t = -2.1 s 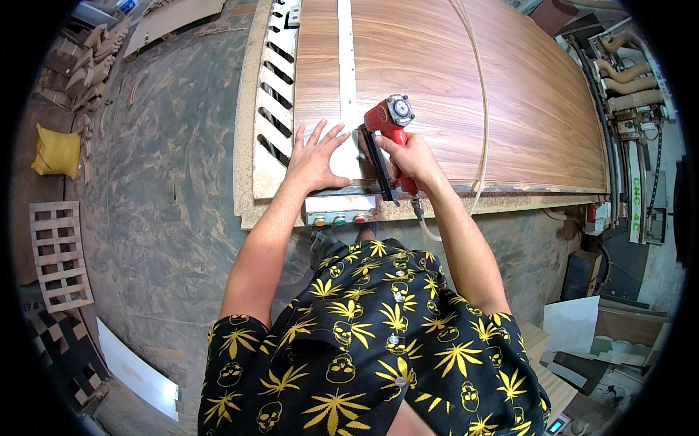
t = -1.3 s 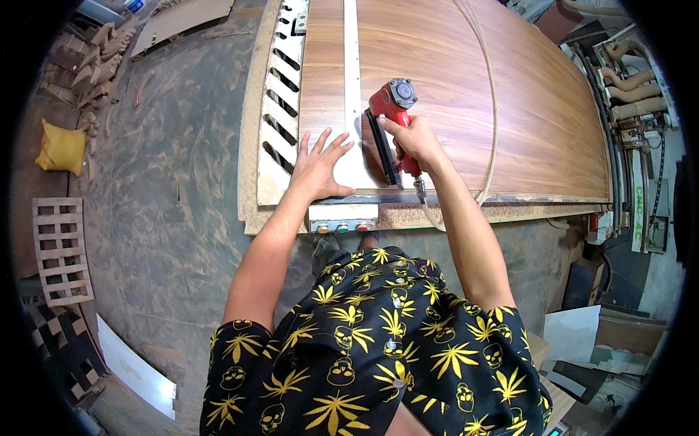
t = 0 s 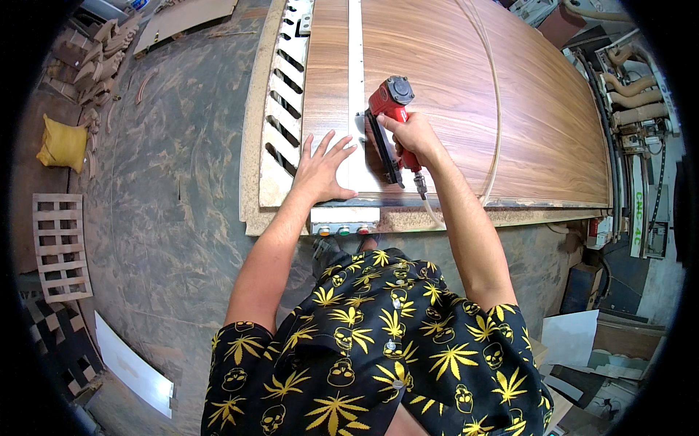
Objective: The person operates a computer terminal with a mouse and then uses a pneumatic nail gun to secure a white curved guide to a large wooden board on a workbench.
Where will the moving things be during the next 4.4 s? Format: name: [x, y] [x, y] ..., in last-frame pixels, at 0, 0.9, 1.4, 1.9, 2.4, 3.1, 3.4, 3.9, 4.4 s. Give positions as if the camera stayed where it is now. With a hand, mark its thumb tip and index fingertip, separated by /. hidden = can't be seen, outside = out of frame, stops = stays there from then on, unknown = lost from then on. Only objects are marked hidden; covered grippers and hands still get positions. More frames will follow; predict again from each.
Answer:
red pneumatic nail gun: [390, 113] [388, 91] [388, 89] [390, 70] [385, 69] [385, 69] [387, 63] [383, 57] [384, 50]
beige air hose: [499, 113] [504, 98] [503, 95] [506, 87] [507, 85] [507, 83] [509, 82] [509, 76] [507, 70]
right hand: [382, 119]/[393, 133] [380, 91]/[390, 106] [380, 90]/[390, 105] [382, 72]/[393, 87] [377, 71]/[389, 84] [377, 71]/[389, 85] [378, 65]/[390, 79] [374, 58]/[387, 71] [374, 52]/[385, 61]

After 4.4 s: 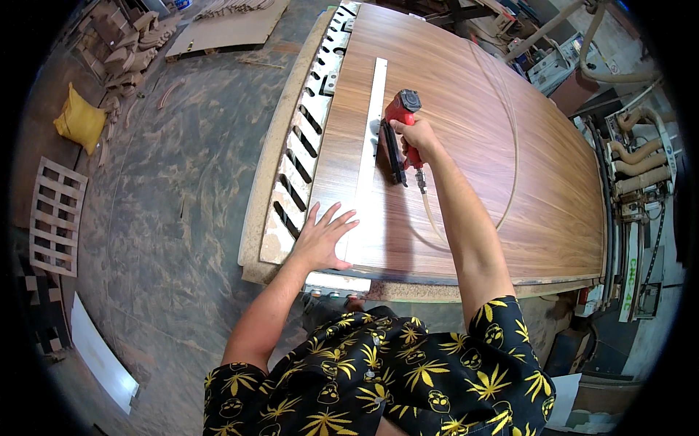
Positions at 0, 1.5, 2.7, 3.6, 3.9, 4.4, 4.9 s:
red pneumatic nail gun: [402, 122] [404, 103] [406, 88] [408, 80] [407, 77] stops
beige air hose: [517, 156] [515, 133] [512, 116] [513, 115] [515, 113] stops
right hand: [392, 123]/[401, 133] [393, 102]/[404, 115] [396, 85]/[404, 96] [398, 77]/[407, 88] [396, 75]/[406, 86] stops

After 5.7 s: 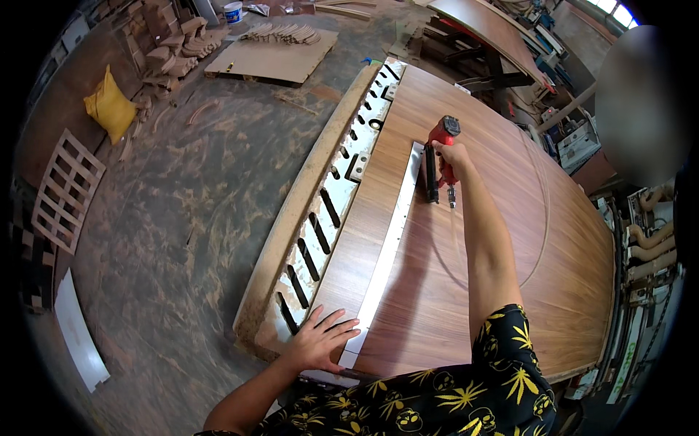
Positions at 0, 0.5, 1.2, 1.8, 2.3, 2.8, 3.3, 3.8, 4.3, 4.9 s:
red pneumatic nail gun: [441, 146] [442, 146] [442, 147] [465, 194] [554, 313] [585, 405] [576, 418] [573, 412] [577, 399] [577, 391]
long white guide strip: [393, 234] [394, 232] [393, 233] [388, 249] [381, 274] [457, 382] [509, 358] [496, 336] [495, 334] [501, 335]
beige air hose: [549, 211] [548, 210] [547, 212] [547, 232] [570, 253] [567, 333] [559, 350] [554, 332] [555, 331] [556, 341]
left hand: [344, 368]/[358, 331] [344, 369]/[357, 332] [345, 370]/[358, 332] [342, 365]/[358, 327] [335, 360]/[350, 334] [360, 383]/[381, 381] [432, 385]/[445, 380] [435, 380]/[443, 371] [439, 382]/[447, 360] [436, 378]/[446, 356]
right hand: [433, 142]/[441, 155] [433, 142]/[441, 154] [433, 143]/[440, 155] [460, 189]/[463, 205] [551, 315]/[538, 323] [582, 415]/[577, 408] [574, 428]/[564, 423] [572, 421]/[560, 419] [575, 409]/[564, 404] [577, 398]/[570, 395]

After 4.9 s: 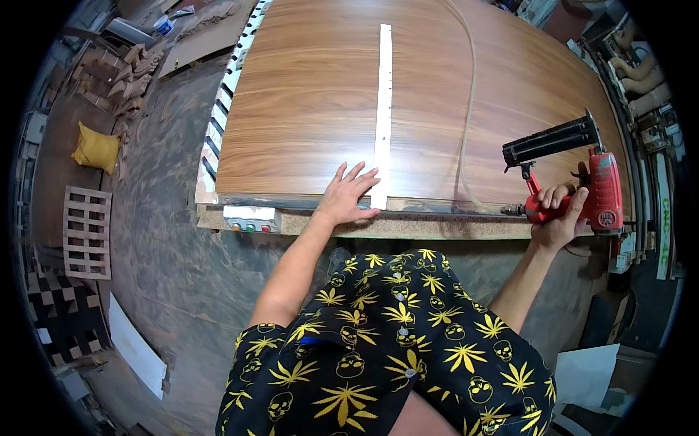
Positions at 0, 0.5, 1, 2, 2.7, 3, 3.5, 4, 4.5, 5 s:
red pneumatic nail gun: [576, 178] [574, 181] [574, 181] [570, 180] [559, 167] [558, 165] [470, 165] [444, 169] [448, 160] [444, 152]
beige air hose: [471, 96] [472, 96] [472, 91] [480, 63] [492, 50] [494, 49] [550, 62] [541, 64] [556, 71] [556, 71]
left hand: [378, 211]/[377, 181] [379, 204]/[377, 170] [380, 200]/[380, 166] [385, 204]/[382, 164] [302, 199]/[285, 182] stops
right hand: [584, 192]/[569, 189] [580, 194]/[566, 193] [581, 195]/[565, 194] [577, 192]/[558, 203] [563, 178]/[549, 188] [560, 179]/[548, 187] [484, 176]/[472, 150] [453, 179]/[445, 158] [450, 176]/[452, 146] [444, 173]/[457, 144]

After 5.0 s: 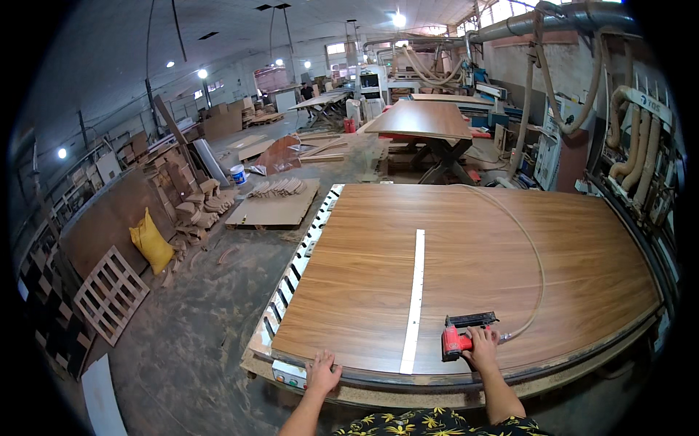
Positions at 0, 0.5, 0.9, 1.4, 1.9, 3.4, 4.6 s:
red pneumatic nail gun: [462, 336] [462, 337] [467, 337] [460, 334] [467, 327] [480, 337] [468, 336]
long white guide strip: [416, 301] [416, 301] [416, 301] [416, 297] [410, 335] [243, 290] [345, 302]
left hand: [342, 367]/[334, 354] [343, 361]/[335, 358] [402, 369]/[390, 354] [404, 371]/[390, 356] [385, 404]/[375, 398] [278, 376]/[276, 368] [349, 372]/[347, 373]
right hand: [462, 353]/[472, 328] [464, 352]/[475, 332] [468, 353]/[477, 335] [462, 353]/[470, 337] [466, 339]/[475, 320] [483, 352]/[491, 337] [471, 350]/[476, 337]

